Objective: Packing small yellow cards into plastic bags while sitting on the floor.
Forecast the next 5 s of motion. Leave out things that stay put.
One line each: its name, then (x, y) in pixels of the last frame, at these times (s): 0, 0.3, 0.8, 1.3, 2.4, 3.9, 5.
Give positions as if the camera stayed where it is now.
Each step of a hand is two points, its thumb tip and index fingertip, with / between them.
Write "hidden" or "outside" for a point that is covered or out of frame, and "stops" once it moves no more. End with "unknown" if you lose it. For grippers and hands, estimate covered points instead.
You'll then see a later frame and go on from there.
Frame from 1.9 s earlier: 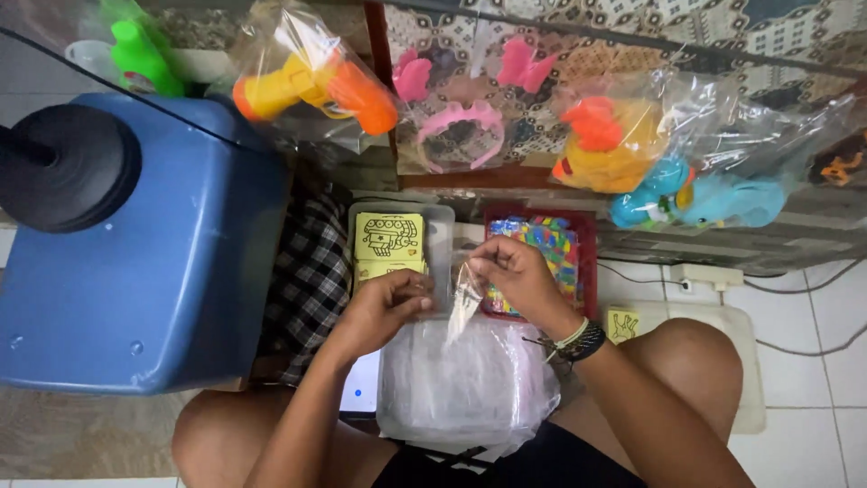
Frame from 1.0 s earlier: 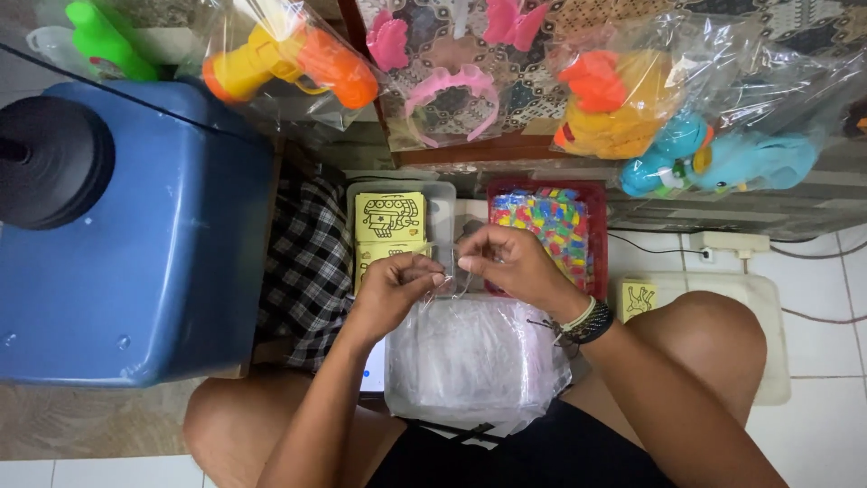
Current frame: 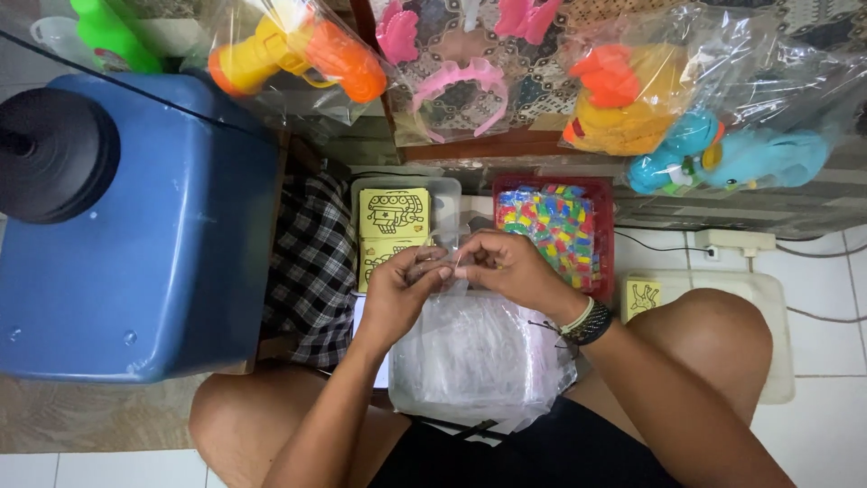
clear plastic bag: (448, 275) (441, 260) (354, 213) (354, 206) (387, 211) (410, 225) (454, 261)
yellow tank picture card: (394, 213) (394, 213) (384, 215) (389, 208) (470, 247) (489, 216) (489, 192)
left hand: (446, 274)/(444, 254) (423, 264)/(427, 247) (356, 238)/(357, 222) (362, 234)/(362, 220) (388, 236)/(387, 224) (402, 244)/(403, 231) (453, 275)/(459, 257)
right hand: (456, 279)/(455, 262) (468, 247)/(464, 224) (403, 240)/(401, 219) (413, 219)/(415, 222) (475, 277)/(481, 235) (516, 211)/(494, 195) (537, 185)/(542, 180)

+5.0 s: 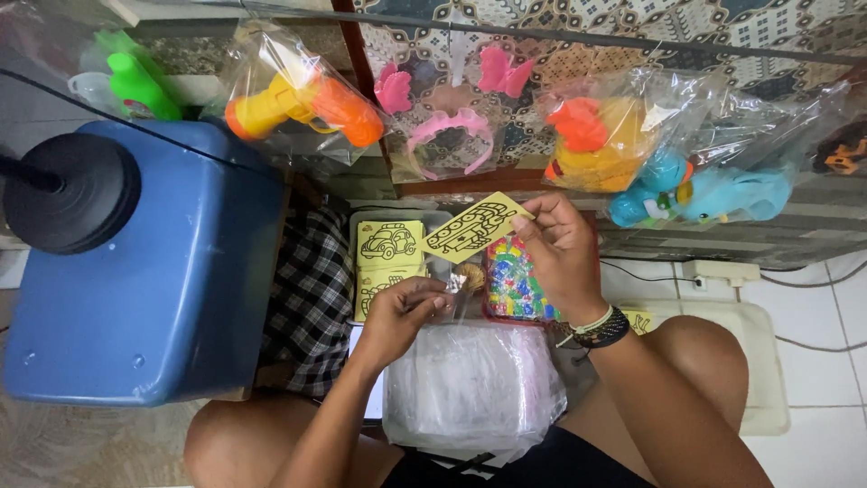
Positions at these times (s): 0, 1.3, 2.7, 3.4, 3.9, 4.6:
clear plastic bag: (444, 290) (451, 302) (453, 308) (458, 303) (455, 300) (449, 284)
yellow tank picture card: (474, 226) (466, 248) (468, 252) (471, 244) (469, 246) (451, 278)
left hand: (443, 303)/(449, 286) (447, 308)/(452, 294) (450, 315)/(456, 304) (448, 315)/(460, 292) (446, 311)/(456, 292) (445, 305)/(447, 300)
right hand: (519, 219)/(523, 215) (496, 231)/(496, 215) (496, 229)/(490, 209) (503, 225)/(501, 209) (498, 225)/(496, 207) (476, 246)/(470, 238)

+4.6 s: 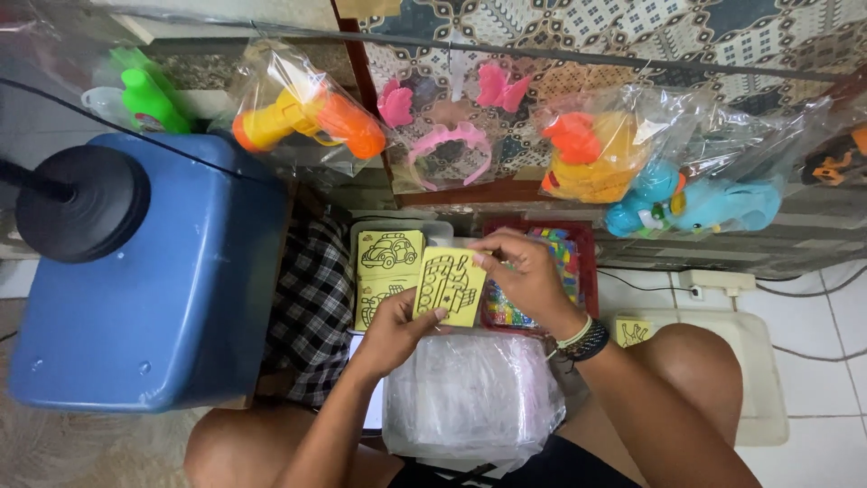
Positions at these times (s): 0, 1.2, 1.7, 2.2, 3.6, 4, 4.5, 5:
clear plastic bag: (448, 291) (431, 291) (400, 270) (404, 270) (406, 272) (416, 276) (427, 284) (438, 295)
yellow tank picture card: (450, 286) (428, 297) (400, 280) (404, 281) (405, 283) (414, 286) (426, 290) (435, 298)
strip of small multicolored packets: hidden hidden hidden hidden hidden hidden (516, 259) (469, 272)
left hand: (444, 313)/(446, 308) (426, 303)/(424, 301) (402, 282)/(399, 285) (402, 285)/(400, 285) (408, 286)/(407, 288) (411, 290)/(410, 288) (418, 297)/(419, 285) (428, 305)/(433, 292)
right hand: (474, 254)/(468, 247) (482, 254)/(470, 236) (508, 295)/(508, 268) (475, 306)/(473, 295) (512, 278)/(506, 250) (525, 270)/(521, 270) (516, 263)/(512, 252) (479, 265)/(479, 262)

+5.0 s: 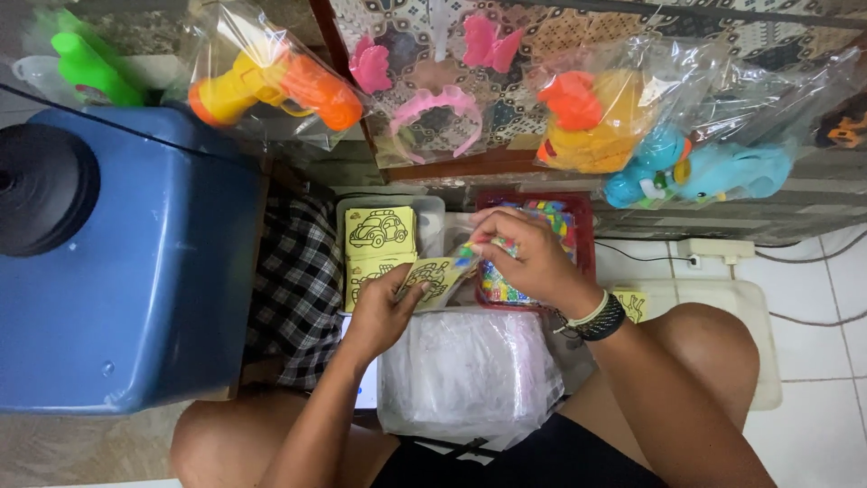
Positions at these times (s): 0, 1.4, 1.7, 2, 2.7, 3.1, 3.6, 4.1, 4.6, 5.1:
clear plastic bag: (433, 278) (382, 248) (390, 250) (400, 253) (438, 278) (431, 276) (440, 282) (431, 281) (435, 282) (425, 280)
yellow tank picture card: (431, 282) (386, 257) (392, 260) (401, 263) (437, 283) (432, 280) (441, 287) (429, 285) (435, 284) (425, 280)
strip of small multicolored packets: (466, 255) (397, 246) (404, 248) (413, 252) (445, 279) (441, 273) (455, 305) (443, 294) (446, 297) (439, 290)
left hand: (423, 289)/(428, 275) (384, 259)/(381, 254) (388, 262)/(387, 256) (399, 265)/(396, 259) (432, 289)/(436, 280) (427, 285)/(428, 277) (427, 286)/(421, 249) (408, 262)/(420, 272) (416, 274)/(421, 259) (407, 265)/(410, 249)
right hand: (476, 247)/(476, 244) (474, 276)/(471, 273) (462, 271)/(466, 266) (483, 251)/(475, 250) (466, 249)/(466, 239) (480, 228)/(484, 181) (463, 241)/(457, 249) (455, 244)/(456, 264) (463, 235)/(449, 244) (457, 263)/(447, 249)

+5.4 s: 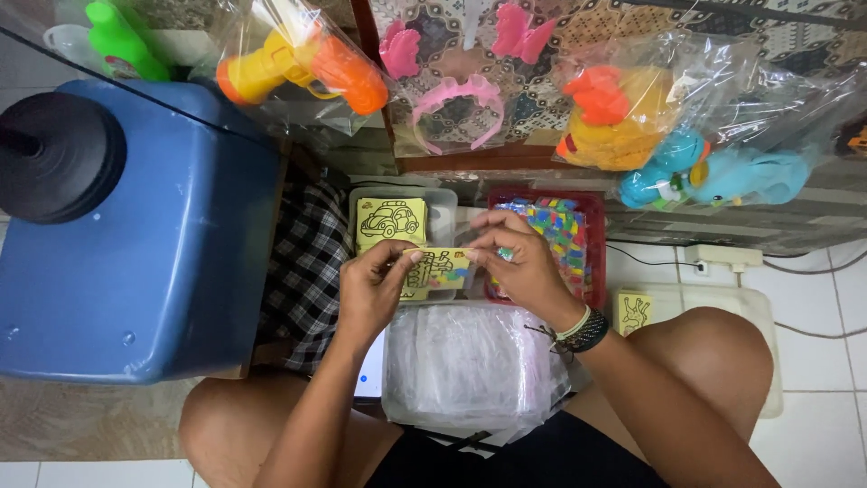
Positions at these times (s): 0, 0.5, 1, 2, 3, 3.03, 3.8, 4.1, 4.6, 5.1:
clear plastic bag: (438, 268) (438, 263) (456, 256) (752, 357) (599, 379) (601, 378) hidden hidden hidden hidden
yellow tank picture card: (438, 268) (438, 263) (456, 256) (752, 357) (599, 379) (601, 378) hidden hidden hidden hidden
strip of small multicolored packets: (450, 277) (456, 274) (476, 266) (753, 376) hidden hidden hidden hidden hidden hidden
clear plastic bag: hidden hidden hidden hidden hidden hidden (472, 276) (456, 257) (444, 264) (445, 281)
left hand: (416, 253)/(419, 249) (413, 257)/(410, 254) (425, 267)/(414, 273) (403, 364)/(401, 332) (428, 368)/(424, 350) (430, 369)/(426, 350) (450, 314)/(456, 281) (439, 298)/(441, 245) (430, 264)/(436, 252) (436, 269)/(434, 258)
right hand: (465, 255)/(466, 251) (461, 250)/(459, 241) (479, 243)/(478, 236) (774, 373)/(779, 366) (606, 387)/(622, 372) (612, 386)/(629, 373) (588, 240)/(593, 260) (466, 249)/(465, 238) (450, 270)/(454, 242) (458, 271)/(457, 248)

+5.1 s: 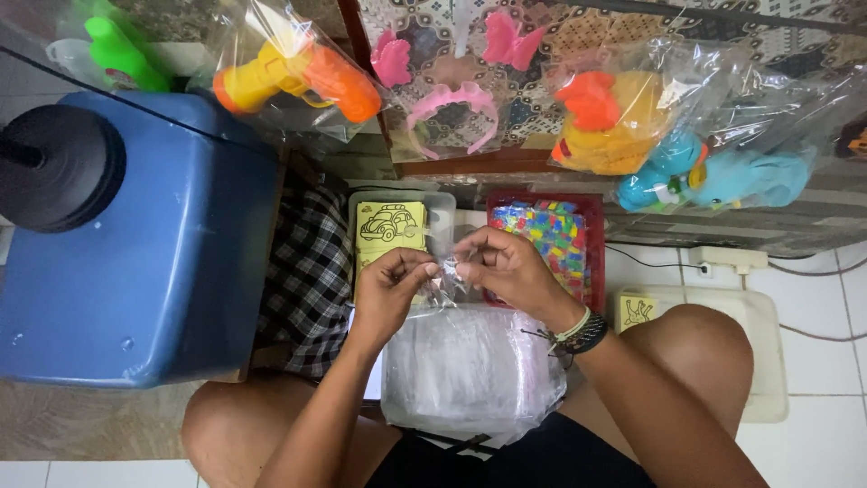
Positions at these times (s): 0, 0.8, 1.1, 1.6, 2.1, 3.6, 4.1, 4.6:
clear plastic bag: (447, 281) (444, 278) (453, 274) (444, 272) (394, 231) (410, 266) (469, 274) (468, 269)
yellow tank picture card: (368, 256) (368, 256) (368, 256) (368, 256) (368, 256) (498, 209) (510, 207) (514, 203)
left hand: (438, 269)/(436, 259) (433, 266)/(428, 260) (442, 281)/(439, 253) (432, 267)/(433, 254) (401, 247)/(397, 240) (410, 261)/(405, 248) (463, 272)/(465, 257) (463, 271)/(469, 255)
right hand: (458, 271)/(458, 248) (454, 283)/(451, 264) (466, 257)/(465, 253) (476, 239)/(469, 242) (445, 267)/(447, 261) (530, 201)/(524, 197) (551, 197)/(553, 188) (561, 188)/(560, 177)

